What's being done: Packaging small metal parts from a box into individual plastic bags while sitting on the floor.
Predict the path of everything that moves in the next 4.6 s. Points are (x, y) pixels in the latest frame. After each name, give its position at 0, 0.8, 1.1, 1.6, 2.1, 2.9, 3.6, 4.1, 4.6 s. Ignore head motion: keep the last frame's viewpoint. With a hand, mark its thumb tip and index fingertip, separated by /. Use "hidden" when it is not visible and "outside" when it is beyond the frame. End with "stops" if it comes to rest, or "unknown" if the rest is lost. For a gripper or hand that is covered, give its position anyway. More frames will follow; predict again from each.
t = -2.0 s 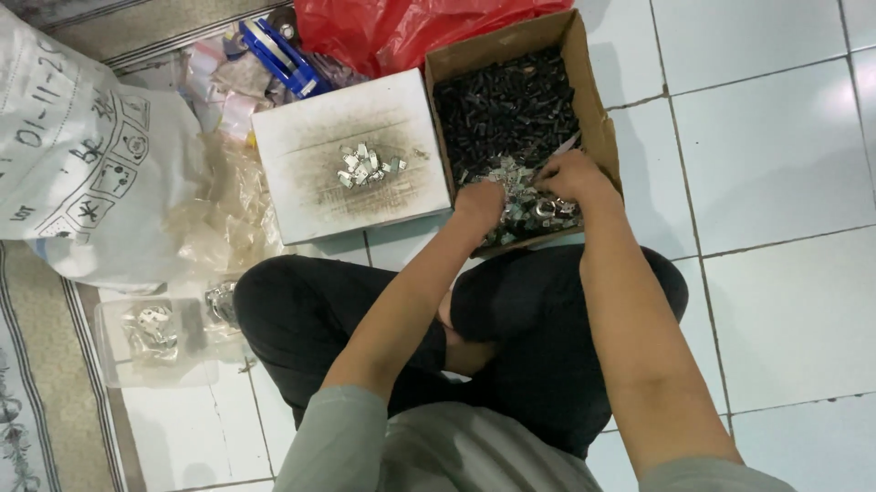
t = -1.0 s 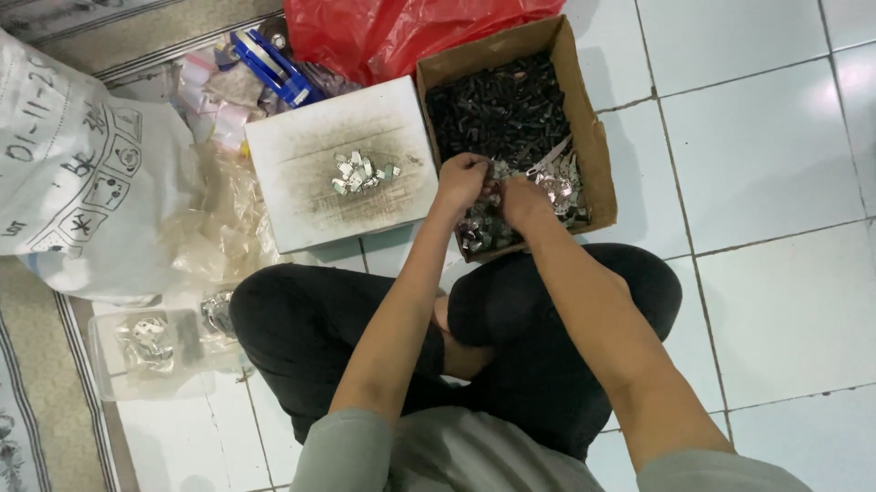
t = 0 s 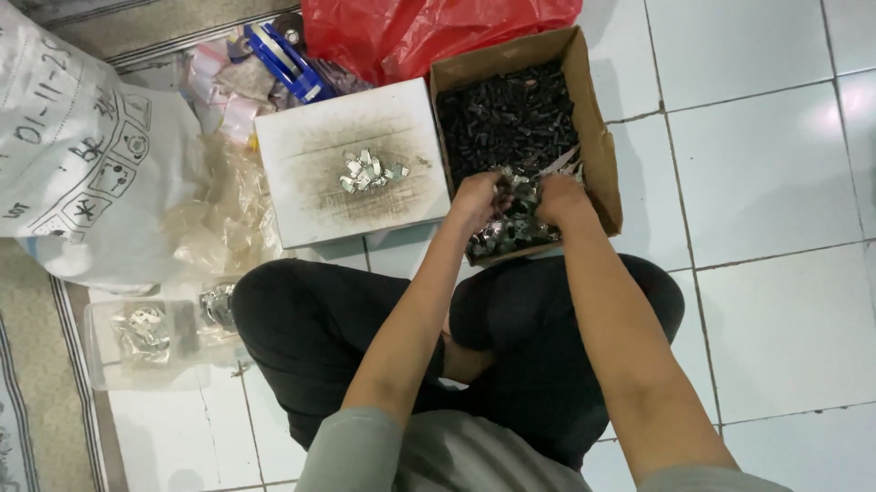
bunch of small silver metal parts: (509, 186) (515, 185) (515, 183) (518, 186) (521, 181) (355, 169) stops
bunch of small silver metal parts: hidden hidden hidden hidden hidden hidden hidden (513, 190) (531, 183)
left hand: (502, 173)/(504, 180) (510, 173)/(510, 175) (507, 166)/(511, 175) (510, 174)/(514, 182) (523, 189)/(519, 181) (342, 177)/(346, 149) (331, 185)/(322, 163) (343, 178)/(345, 160) (510, 206)/(507, 211)
right hand: (543, 206)/(546, 196) (560, 195)/(571, 198) (546, 193)/(536, 184) (541, 191)/(552, 183) (534, 178)/(535, 176) (390, 161)/(379, 151) (486, 145)/(483, 127) (524, 206)/(539, 198) (546, 194)/(556, 184)

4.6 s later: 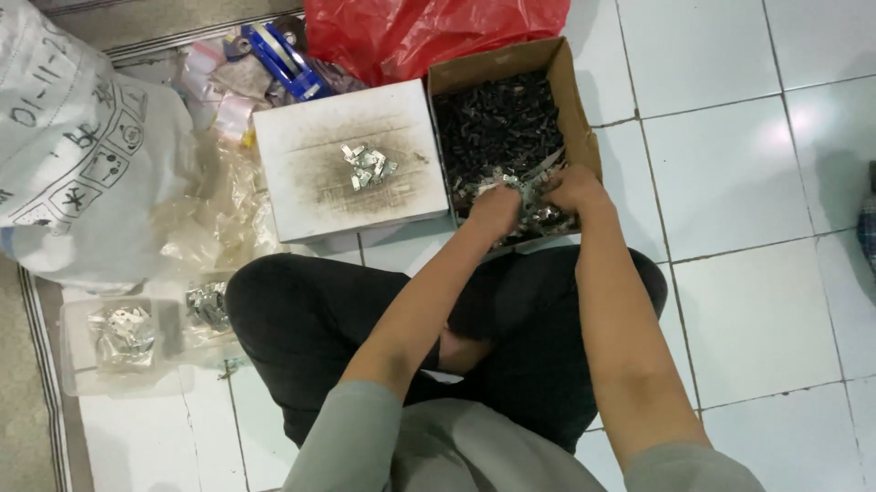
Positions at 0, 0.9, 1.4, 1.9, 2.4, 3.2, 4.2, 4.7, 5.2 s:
clear plastic bag: hidden hidden hidden hidden hidden hidden (68, 286) (219, 295) (356, 302)
bunch of small silver metal parts: (367, 165) (367, 165) (367, 165) (367, 165) (367, 167) (398, 163) stops
bunch of small silver metal parts: (528, 189) (525, 188) (517, 177) (406, 171) hidden hidden hidden hidden hidden
left hand: (508, 210)/(505, 214) (511, 197)/(515, 185) (512, 182)/(511, 177) (386, 180)/(388, 168) (347, 168)/(354, 160) (215, 252)/(218, 253) (13, 278)/(24, 295) (145, 314)/(146, 298) (278, 346)/(247, 310)
right hand: (543, 199)/(552, 191) (547, 185)/(550, 178) (526, 178)/(529, 177) (424, 161)/(422, 156) (397, 158)/(388, 149) (415, 162)/(411, 150) (346, 229)/(346, 215) (269, 280)/(261, 268) (422, 298)/(421, 296)

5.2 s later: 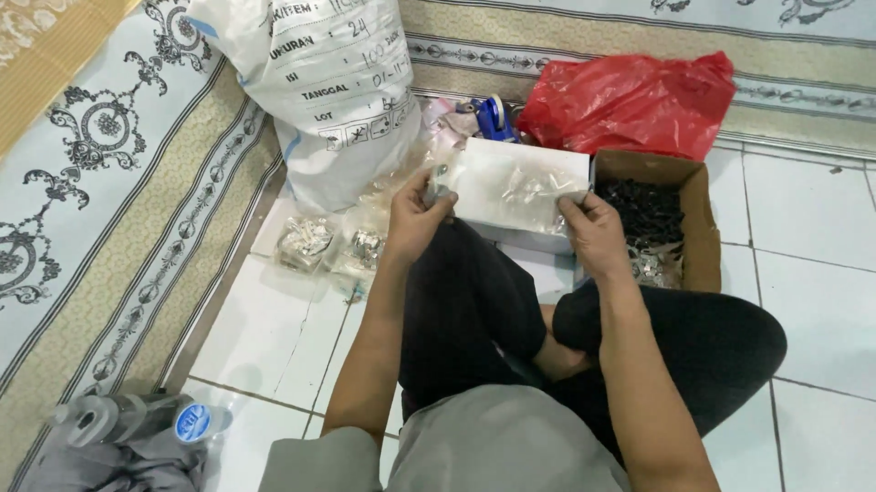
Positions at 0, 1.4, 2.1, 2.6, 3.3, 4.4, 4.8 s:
clear plastic bag: (517, 189) (551, 266) (548, 238) (539, 238) (549, 229) (539, 229) (528, 197)
left hand: (455, 198)/(445, 172) (543, 277)/(537, 267) (529, 240)/(526, 228) (536, 235)/(536, 238) (543, 248)/(539, 235) (524, 239)/(523, 214) (518, 196)/(519, 196)
right hand: (559, 203)/(559, 203) (557, 271)/(555, 257) (552, 260)/(571, 241) (557, 240)/(563, 228) (561, 244)/(572, 225) (546, 247)/(562, 206) (536, 211)/(545, 194)

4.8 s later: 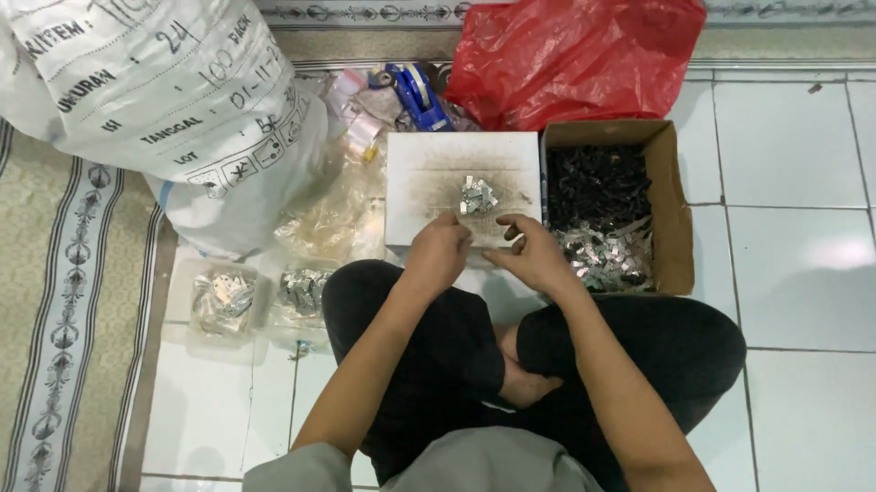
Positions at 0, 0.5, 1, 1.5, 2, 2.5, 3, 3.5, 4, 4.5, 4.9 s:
clear plastic bag: (479, 238) (445, 200) (440, 194) (448, 184) (454, 189) (445, 178) (432, 178) (429, 171) (441, 186) stops
left hand: (465, 242)/(467, 239) (431, 200)/(429, 186) (424, 195)/(424, 188) (434, 190)/(434, 188) (447, 190)/(448, 185) (437, 182)/(437, 183) (416, 178)/(418, 177) (411, 173)/(412, 174) (423, 180)/(423, 178) (423, 183)/(420, 180) (426, 179)/(428, 176)
right hand: (490, 255)/(500, 224) (476, 205)/(466, 185) (478, 189)/(469, 178) (470, 175)/(477, 164) (447, 181)/(460, 170) (463, 173)/(455, 169) (484, 225)/(481, 220) (436, 213)/(445, 184) (482, 213)/(468, 196) (482, 204)/(474, 193) (488, 170)/(484, 168)

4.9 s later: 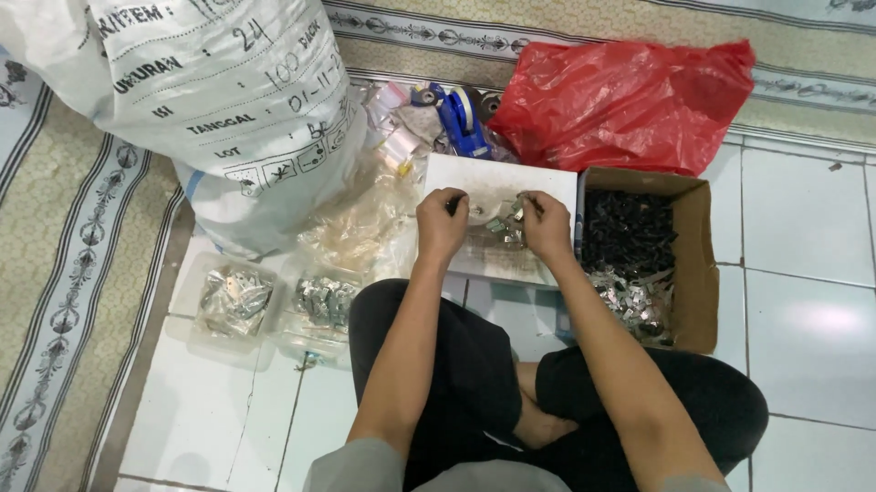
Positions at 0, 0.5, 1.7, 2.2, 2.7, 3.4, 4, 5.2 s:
clear plastic bag: (483, 212) (479, 208) (475, 209) (473, 205) (475, 208) (475, 208) (481, 201) (452, 204)
bunch of small silver metal parts: (509, 225) (500, 226) (505, 222) (503, 224) (505, 226) (484, 211) hidden hidden
left hand: (463, 202)/(465, 198) (461, 200)/(463, 196) (457, 201)/(459, 199) (455, 198)/(457, 194) (457, 201)/(459, 197) (462, 202)/(463, 198) (461, 197)/(463, 194) (431, 189)/(431, 187)
right hand: (524, 201)/(520, 198) (518, 205)/(520, 188) (498, 209)/(493, 197) (523, 237)/(520, 205) (512, 240)/(503, 232) (481, 208)/(487, 197) (531, 201)/(527, 190) (459, 235)/(461, 231)

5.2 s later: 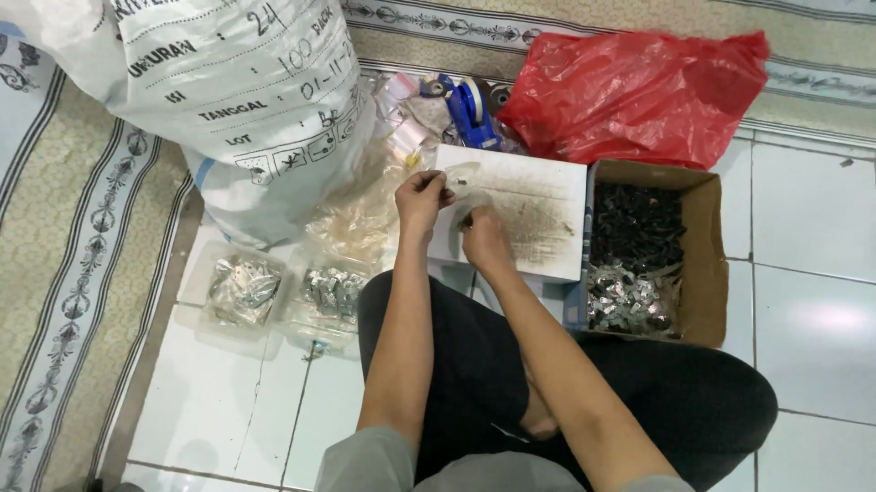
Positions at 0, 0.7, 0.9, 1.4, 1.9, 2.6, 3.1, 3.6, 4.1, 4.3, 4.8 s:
clear plastic bag: (463, 194) (472, 198) (477, 204) (503, 204) (535, 205) (473, 210) (476, 213) (485, 199) (427, 177) (421, 173) (404, 194)
bunch of small silver metal parts: hidden (472, 197) (480, 200) (501, 208) hidden hidden (483, 220) (495, 214) (514, 206) stops
left hand: (442, 178)/(442, 177) (461, 186)/(461, 184) (473, 191)/(474, 188) (481, 198)/(484, 187) (544, 201)/(548, 192) (443, 194)/(446, 191) (454, 193)/(457, 186) (384, 165)/(385, 161) (402, 144)/(402, 143) (402, 150)/(402, 151) (386, 121)/(386, 129)
right hand: (469, 226)/(471, 222) (483, 192)/(478, 189) (483, 204)/(477, 175) (515, 196)/(510, 185) (533, 201)/(519, 198) (495, 215)/(497, 196) (491, 213)/(487, 200) (503, 200)/(502, 194) (448, 196)/(452, 193) (437, 199)/(439, 195) (433, 189)/(437, 180)

